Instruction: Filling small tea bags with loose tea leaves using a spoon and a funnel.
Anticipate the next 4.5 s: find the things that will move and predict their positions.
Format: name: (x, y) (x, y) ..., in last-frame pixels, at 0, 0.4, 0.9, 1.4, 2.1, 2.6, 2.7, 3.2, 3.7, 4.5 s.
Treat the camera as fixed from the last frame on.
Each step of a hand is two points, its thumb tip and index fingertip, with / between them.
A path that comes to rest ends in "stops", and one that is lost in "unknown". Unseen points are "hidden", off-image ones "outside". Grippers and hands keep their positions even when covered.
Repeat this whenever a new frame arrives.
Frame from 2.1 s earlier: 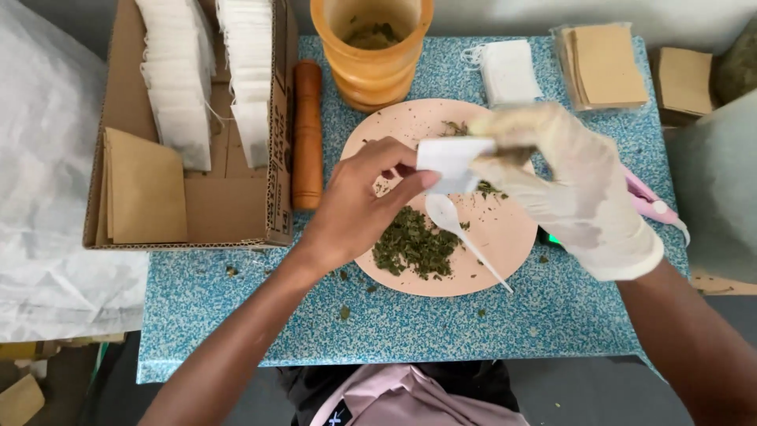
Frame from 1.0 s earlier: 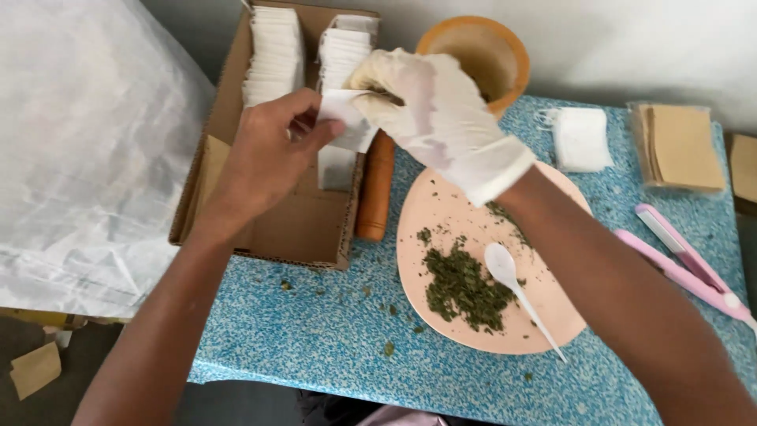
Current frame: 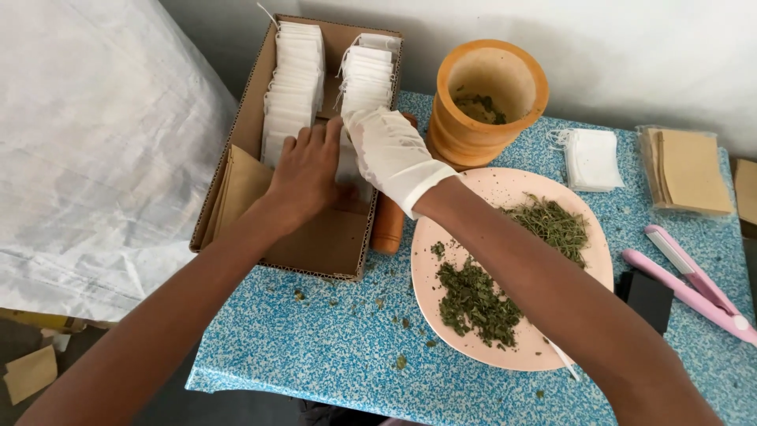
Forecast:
white tea bag: (593, 160) (593, 160) (593, 160) (593, 160) (593, 160) (600, 157) (605, 156) (563, 203) (533, 239) (526, 244)
left hand: (349, 187)/(341, 127) (342, 188)/(340, 123) (379, 165)/(373, 128) (517, 241)/(525, 230) (592, 196)/(582, 179) (605, 194)/(575, 184) (609, 192)/(574, 186) (552, 209)/(544, 210) (522, 250)/(519, 244) (547, 261)/(548, 262)
right hand: (340, 153)/(357, 128) (331, 126)/(349, 107) (404, 170)/(413, 149) (565, 211)/(570, 194) (596, 189)/(589, 177) (605, 177)/(597, 170) (619, 169)/(615, 161) (596, 219)/(597, 214) (545, 262)/(551, 260) (521, 271)/(534, 253)

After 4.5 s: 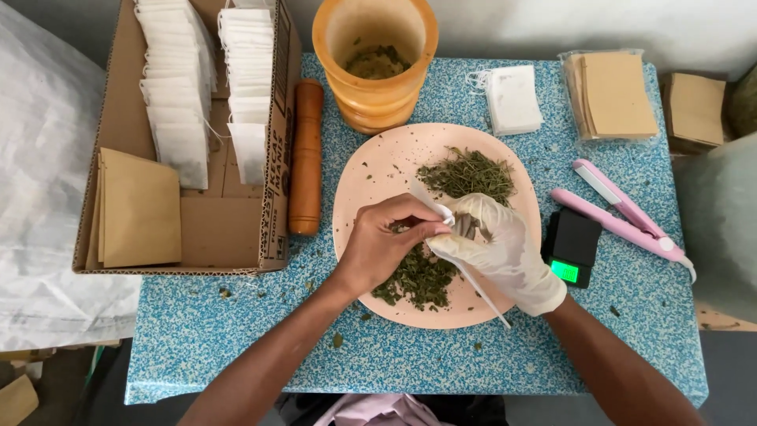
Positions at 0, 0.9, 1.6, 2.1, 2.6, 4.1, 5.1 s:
white tea bag: (432, 206) (432, 218) (433, 225) stops
left hand: (448, 222)/(449, 222) (429, 209)/(430, 223) (432, 213)/(446, 208) (435, 221)/(455, 216) (435, 213)/(450, 203) (421, 211)/(441, 200) (447, 252)/(449, 206)
right hand: (433, 234)/(446, 213) (457, 226)/(435, 218) (450, 232)/(450, 217) (438, 259)/(433, 227) (439, 240)/(451, 241) (434, 250)/(434, 236) (444, 242)/(434, 222)

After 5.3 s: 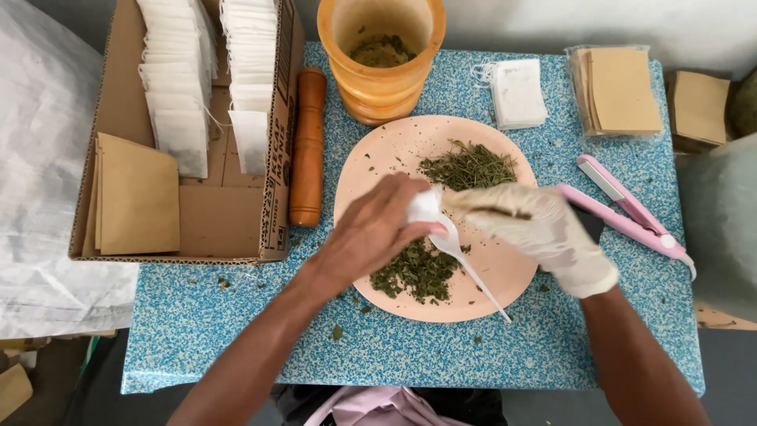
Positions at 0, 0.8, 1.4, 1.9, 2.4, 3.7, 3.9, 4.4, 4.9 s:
white tea bag: (423, 209) (395, 198) (397, 200) (397, 202) (401, 206) (419, 226) (420, 224) (416, 217) (407, 208)
white plastic spoon: (465, 264) (468, 247) (494, 215) (515, 206) (473, 228) (496, 197) (491, 197) (473, 236) (482, 192)
left hand: (435, 229)/(434, 189) (416, 223)/(400, 175) (417, 227)/(404, 178) (417, 229)/(403, 185) (421, 233)/(411, 185) (441, 262)/(432, 199) (439, 258)/(432, 197) (436, 251)/(425, 189) (427, 234)/(418, 175)
right hand: (466, 224)/(454, 204) (465, 246)/(459, 236) (486, 219)/(481, 219) (524, 185)/(506, 203) (478, 206)/(466, 225) (520, 171)/(501, 186) (501, 178)/(487, 192) (471, 233)/(464, 222) (493, 179)/(481, 188)

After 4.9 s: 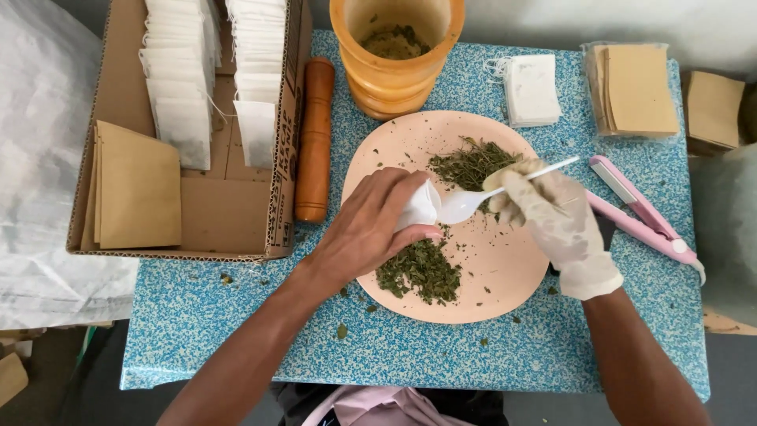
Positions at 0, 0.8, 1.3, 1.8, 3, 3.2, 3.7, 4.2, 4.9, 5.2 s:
white tea bag: (419, 206) (421, 204) (428, 215) (433, 223) (429, 211) (430, 213) (421, 201) (407, 187) stops
white plastic spoon: (497, 191) (477, 212) (521, 190) (513, 194) (539, 217) (541, 213) (538, 196) (445, 242) (457, 208) (458, 216)
left hand: (438, 233)/(431, 172) (439, 231)/(435, 169) (445, 246)/(444, 185) (450, 252)/(451, 192) (446, 245)/(437, 182) (447, 247)/(439, 182) (438, 236)/(427, 174) (426, 212)/(415, 157) (424, 211)/(411, 154) (429, 219)/(415, 159)
right hand: (508, 177)/(494, 186) (487, 189)/(474, 203) (543, 164)/(537, 169) (526, 172)/(519, 184) (560, 197)/(548, 209) (562, 190)/(546, 195) (564, 179)/(540, 180) (449, 232)/(437, 237) (470, 205)/(457, 199) (467, 204)/(454, 204)

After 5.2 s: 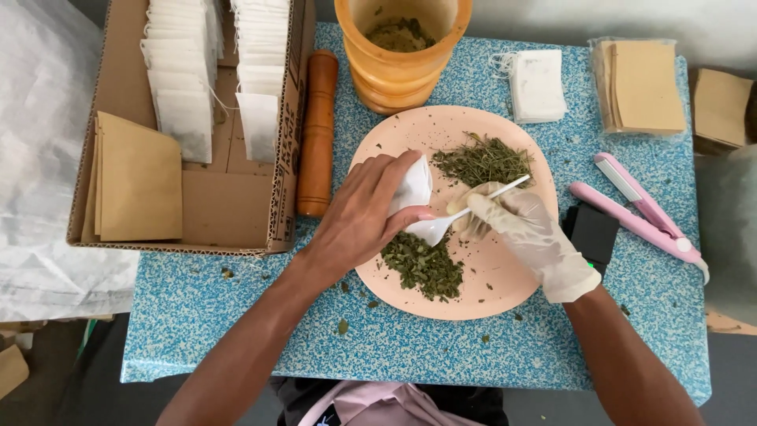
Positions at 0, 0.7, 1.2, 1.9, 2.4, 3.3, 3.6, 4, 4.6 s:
white tea bag: (412, 186) (419, 195) (431, 208) (430, 205) (413, 184) (406, 181) (409, 183) (411, 185) (416, 194)
white plastic spoon: (461, 213) (522, 185) (522, 184) (494, 228) (479, 184) (450, 186) (447, 197) (453, 209) (518, 174)
left hand: (433, 215)/(420, 154) (439, 227)/(432, 164) (449, 240)/(447, 179) (448, 238)/(439, 179) (428, 210)/(421, 154) (423, 206)/(413, 153) (427, 209)/(415, 155) (428, 210)/(421, 157) (433, 224)/(422, 169)
right hand: (471, 200)/(457, 201) (552, 158)/(527, 173) (537, 163)/(514, 177) (491, 219)/(480, 215) (481, 181)/(468, 180) (459, 185)/(442, 180) (450, 191)/(439, 188) (461, 191)/(450, 196) (545, 152)/(532, 164)

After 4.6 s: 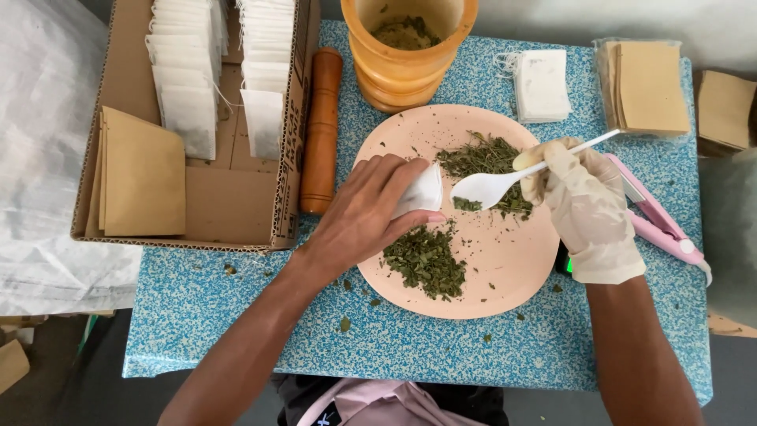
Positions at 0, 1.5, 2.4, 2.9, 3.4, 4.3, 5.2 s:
white plastic spoon: (523, 173) (462, 190) (465, 203) (527, 172) (523, 175) (491, 213) (531, 188)
left hand: (438, 223)/(427, 167) (431, 205)/(423, 156) (431, 205)/(424, 156) (438, 220)/(434, 167) (447, 232)/(442, 179) (440, 222)/(431, 165) (438, 213)/(432, 169)
right hand: (551, 151)/(537, 163) (477, 194)/(459, 192) (479, 185)/(464, 192) (552, 148)/(543, 155) (544, 149)/(536, 158) (489, 215)/(481, 205) (539, 194)/(527, 172)

